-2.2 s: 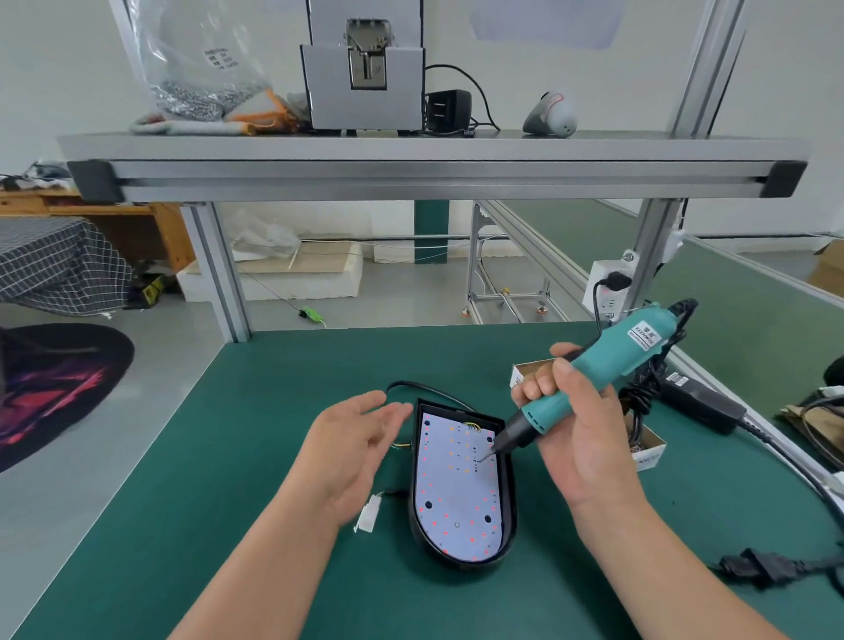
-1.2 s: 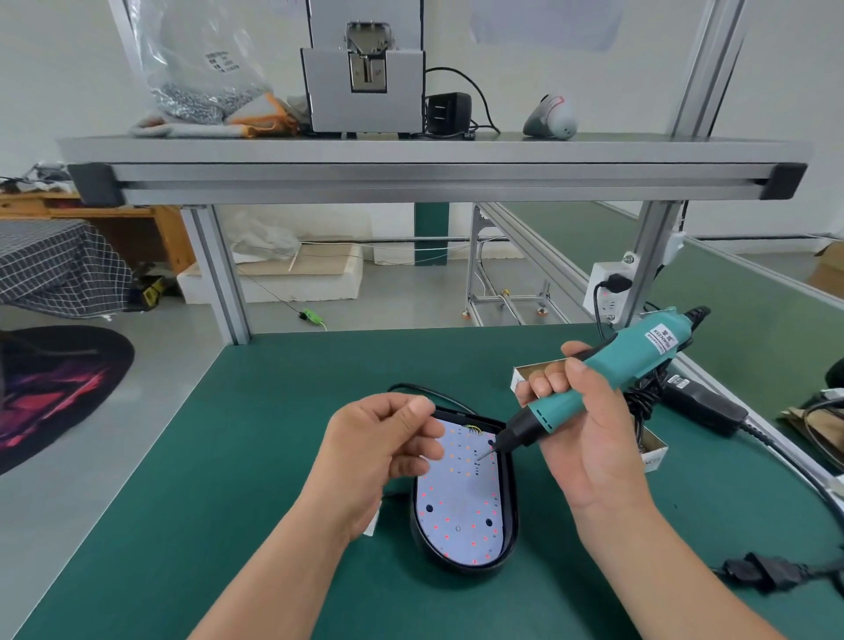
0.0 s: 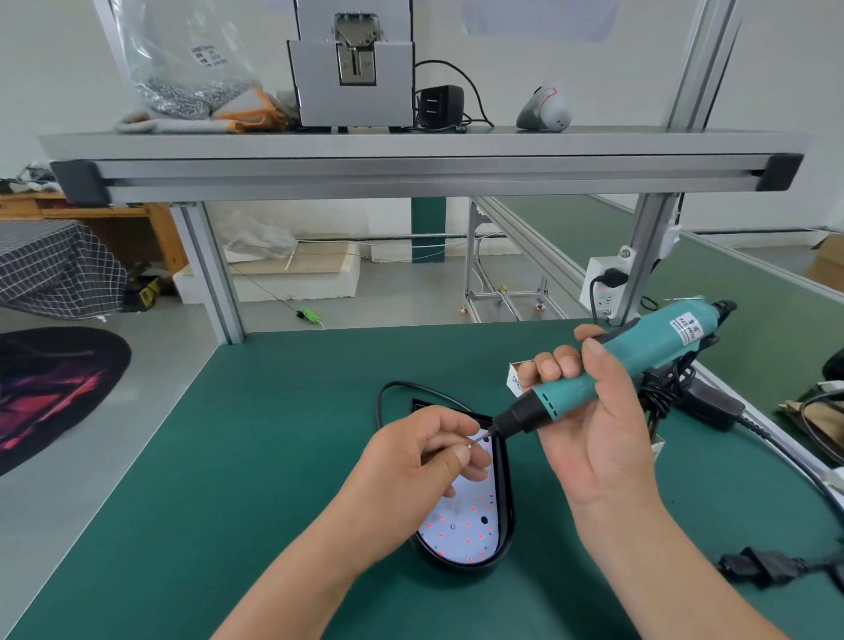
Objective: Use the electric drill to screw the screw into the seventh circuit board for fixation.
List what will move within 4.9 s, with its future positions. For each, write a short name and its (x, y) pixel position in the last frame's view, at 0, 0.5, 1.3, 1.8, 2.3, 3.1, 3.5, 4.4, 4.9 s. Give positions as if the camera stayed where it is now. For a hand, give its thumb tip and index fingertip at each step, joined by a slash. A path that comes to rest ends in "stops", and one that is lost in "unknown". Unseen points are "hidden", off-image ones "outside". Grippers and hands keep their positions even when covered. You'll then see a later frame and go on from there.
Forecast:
teal electric screwdriver: (617, 362) (614, 361) (609, 366) (557, 352) (543, 355) (524, 346) (506, 351) (661, 388) (682, 419)
small silver screw: (471, 445) (471, 445) (473, 444) (448, 437) (436, 441) hidden hidden hidden hidden
left hand: (452, 448)/(471, 428) (448, 450)/(467, 433) (399, 415)/(396, 376) (429, 475)/(428, 455) (433, 472)/(438, 447) (430, 469)/(435, 451) (423, 472)/(420, 467) (423, 454)/(423, 459) (422, 446)/(424, 454)
right hand: (577, 341)/(575, 334) (571, 345)/(572, 337) (573, 343)/(570, 343) (515, 339)/(522, 336) (496, 348)/(508, 336) (470, 355)/(480, 340) (441, 377)/(452, 356) (623, 376)/(626, 382) (662, 421)/(674, 431)

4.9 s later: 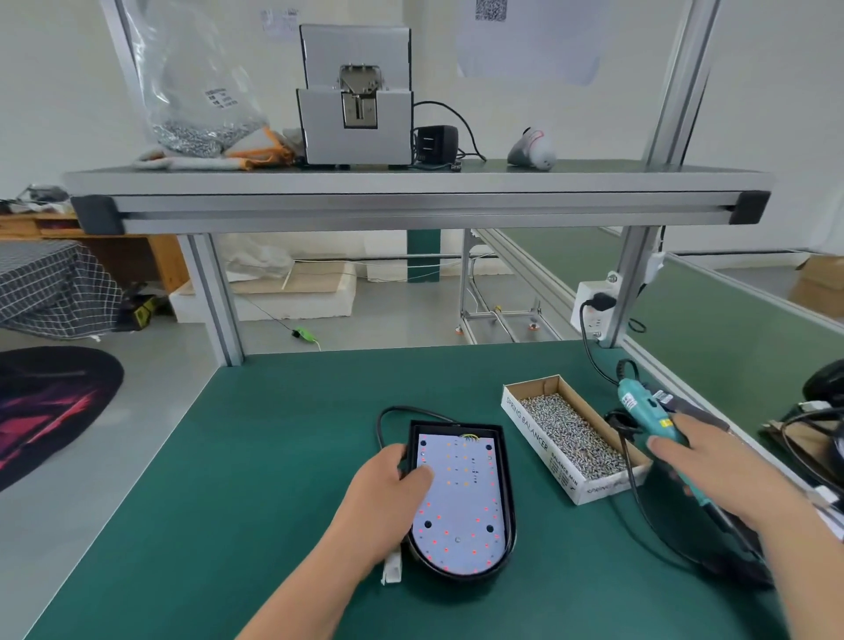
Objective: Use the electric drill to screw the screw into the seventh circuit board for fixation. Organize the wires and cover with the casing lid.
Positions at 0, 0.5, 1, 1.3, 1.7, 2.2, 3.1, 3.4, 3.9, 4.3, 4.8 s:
teal electric screwdriver: (670, 439) (676, 449) (682, 459) stops
black lamp housing with white LED board and cable: (460, 500) (458, 496) (454, 477) (469, 472) (482, 453) (471, 518) (475, 539) (464, 533) (461, 526) stops
left hand: (420, 467)/(421, 476) (422, 464)/(422, 478) (418, 447)/(411, 456) (415, 465)/(435, 452) (423, 508)/(436, 493) (381, 457)/(392, 459) (442, 487)/(438, 460) (441, 455)/(451, 459) (441, 472)/(443, 474) (432, 491)/(429, 492) (423, 476)/(448, 472)
right hand: (651, 442)/(663, 452) (656, 443)/(657, 424) (483, 478)/(489, 430) (503, 474)/(486, 441) (524, 454)/(512, 418) (493, 540)/(481, 513) (442, 440)/(437, 465) (444, 438)/(438, 435) (445, 440)/(448, 453) (454, 433)/(457, 452) (452, 427)/(457, 451)

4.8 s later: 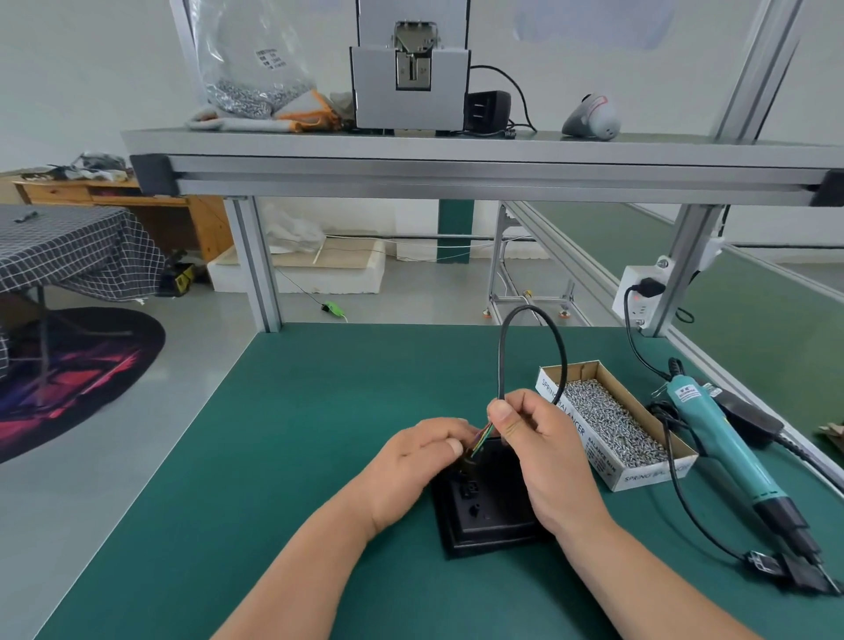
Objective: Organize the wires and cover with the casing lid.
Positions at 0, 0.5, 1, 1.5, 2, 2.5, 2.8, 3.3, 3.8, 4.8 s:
black lamp housing with white LED board and cable: (494, 499) (491, 499) (493, 500) (504, 470) (504, 460) (493, 463) (476, 477) (474, 481) stops
left hand: (459, 449)/(483, 447) (466, 461)/(475, 464) (460, 465)/(469, 465) (508, 504)/(456, 379) (495, 490)/(456, 386) (461, 435)/(442, 393) (430, 394)/(447, 400) (419, 385)/(448, 395) (429, 379)/(457, 397) (433, 381)/(466, 396)
right hand: (490, 402)/(494, 427) (490, 405)/(491, 427) (490, 404)/(493, 428) (535, 377)/(522, 397) (538, 375)/(527, 377) (517, 392)/(520, 375) (488, 418)/(477, 379) (482, 417)/(469, 392) (477, 417)/(466, 389) (470, 405)/(453, 388)

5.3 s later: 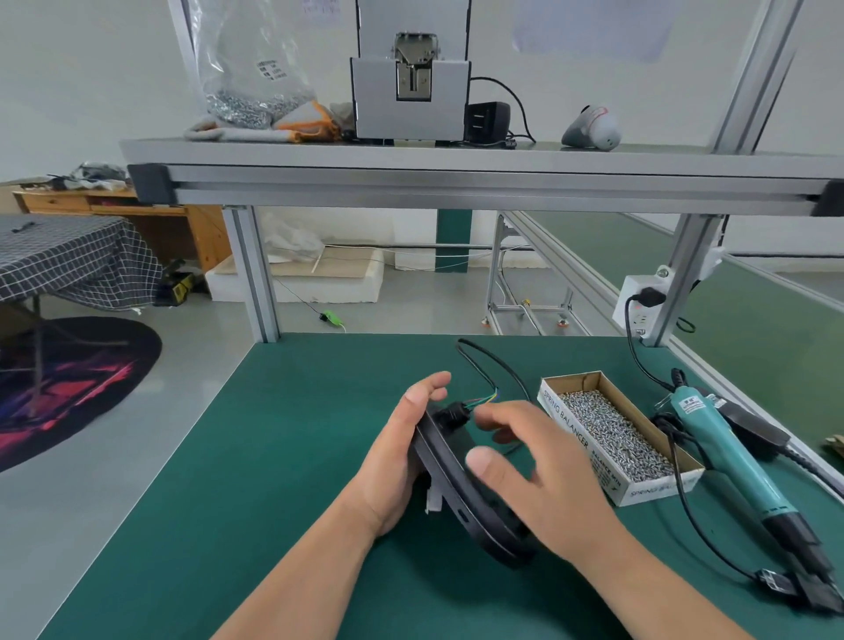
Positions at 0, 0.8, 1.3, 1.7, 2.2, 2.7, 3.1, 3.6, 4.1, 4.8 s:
black lamp housing with white LED board and cable: (472, 487) (481, 476) (478, 470) (511, 439) (501, 429) (480, 440) (480, 436) (512, 420) (703, 378) outside
left hand: (423, 383)/(448, 377) (428, 397)/(457, 405) (425, 397)/(453, 407) (447, 412)/(440, 391) (451, 423)/(427, 470) (444, 449)/(424, 470) (437, 448)/(412, 458) (434, 409)/(441, 452) (434, 410)/(454, 436) (437, 409)/(457, 439)
right hand: (473, 447)/(474, 415) (464, 477)/(466, 406) (460, 496)/(451, 414) (534, 421)/(526, 423) (540, 418)/(548, 440) (507, 468)/(524, 453) (507, 475)/(519, 443) (553, 420)/(556, 370) (758, 380)/(783, 331) outside

